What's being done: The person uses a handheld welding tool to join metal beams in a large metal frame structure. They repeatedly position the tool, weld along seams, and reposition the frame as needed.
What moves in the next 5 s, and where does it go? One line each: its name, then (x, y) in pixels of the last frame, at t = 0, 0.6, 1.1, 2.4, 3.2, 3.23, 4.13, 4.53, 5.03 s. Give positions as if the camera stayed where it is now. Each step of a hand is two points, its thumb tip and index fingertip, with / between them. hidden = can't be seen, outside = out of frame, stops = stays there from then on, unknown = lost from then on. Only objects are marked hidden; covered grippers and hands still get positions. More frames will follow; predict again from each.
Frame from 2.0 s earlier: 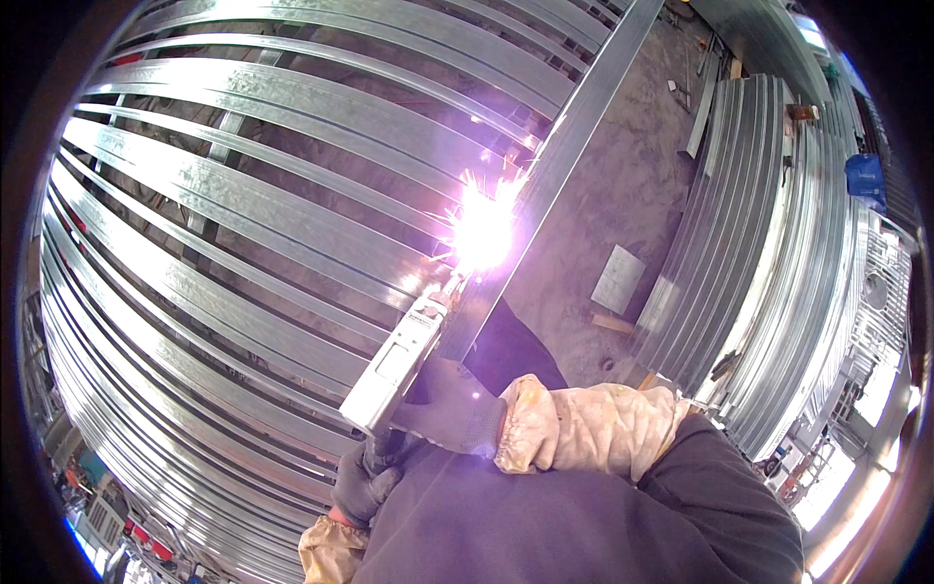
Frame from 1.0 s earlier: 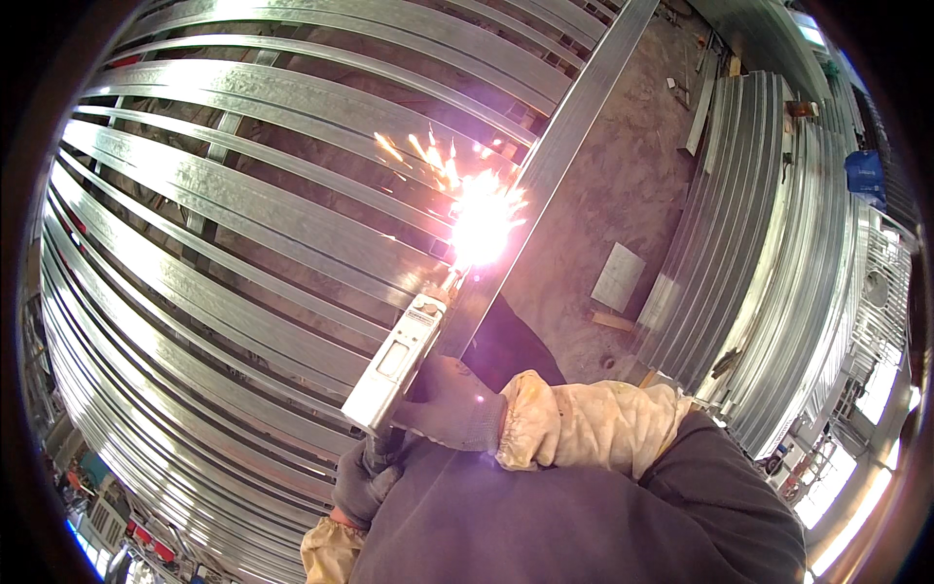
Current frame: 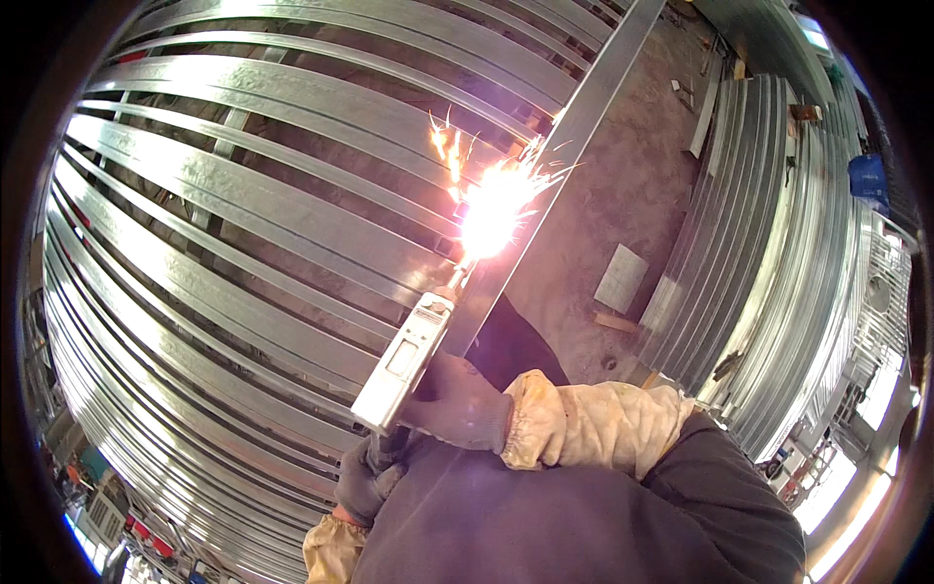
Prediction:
silver handheld welding gun: (406, 361) (573, 313) hidden hidden (352, 246) (351, 248) (358, 263) stops
left hand: (407, 467)/(401, 440) (489, 478)/(441, 405) (372, 367)/(351, 352) (366, 314)/(327, 327) (359, 311)/(333, 330) stops
right hand: (388, 405)/(393, 376) (544, 309)/(498, 262) unknown

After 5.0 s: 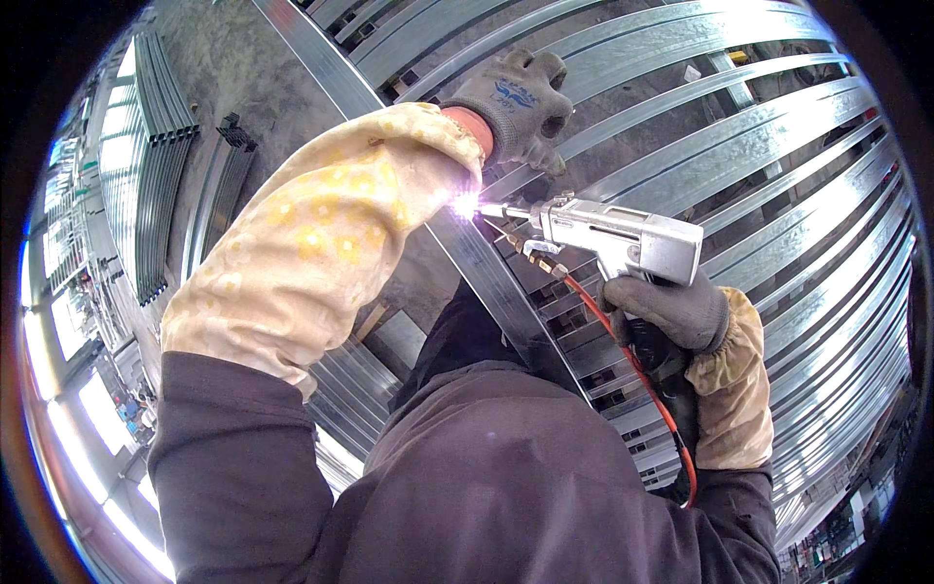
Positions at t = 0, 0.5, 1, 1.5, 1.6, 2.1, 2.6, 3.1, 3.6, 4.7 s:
left hand: (551, 162)/(545, 126) (544, 170)/(547, 132) (543, 162)/(543, 133) (541, 155)/(550, 133) (543, 158)/(549, 134) (535, 156)/(544, 138) (550, 164)/(539, 139) (550, 163)/(539, 140) (550, 163)/(535, 140) (551, 166)/(532, 145)

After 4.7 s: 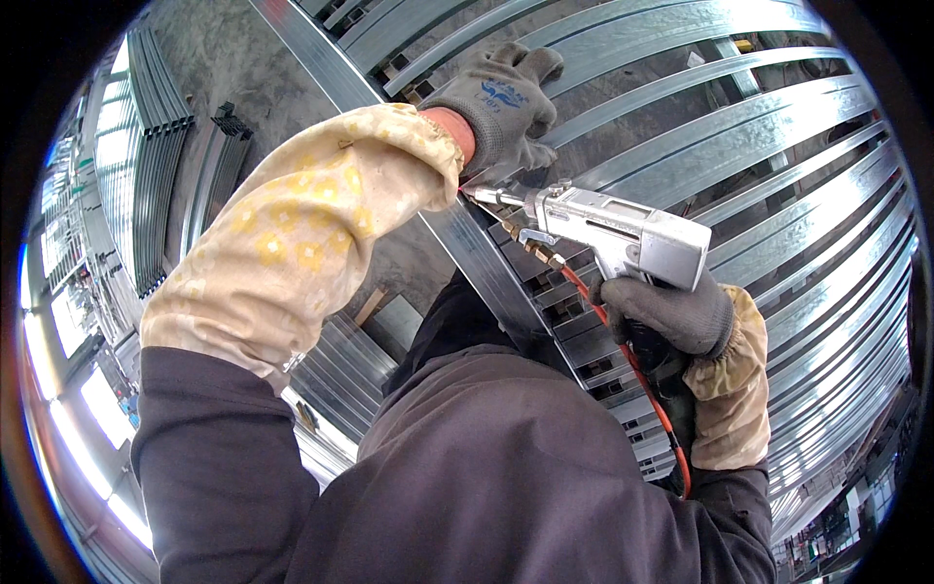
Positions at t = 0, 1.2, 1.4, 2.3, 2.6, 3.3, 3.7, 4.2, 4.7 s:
silver handheld welding gun: (619, 229) (621, 231) (622, 231) (620, 227) (617, 228) (617, 234) (619, 238) (619, 245) (621, 251)

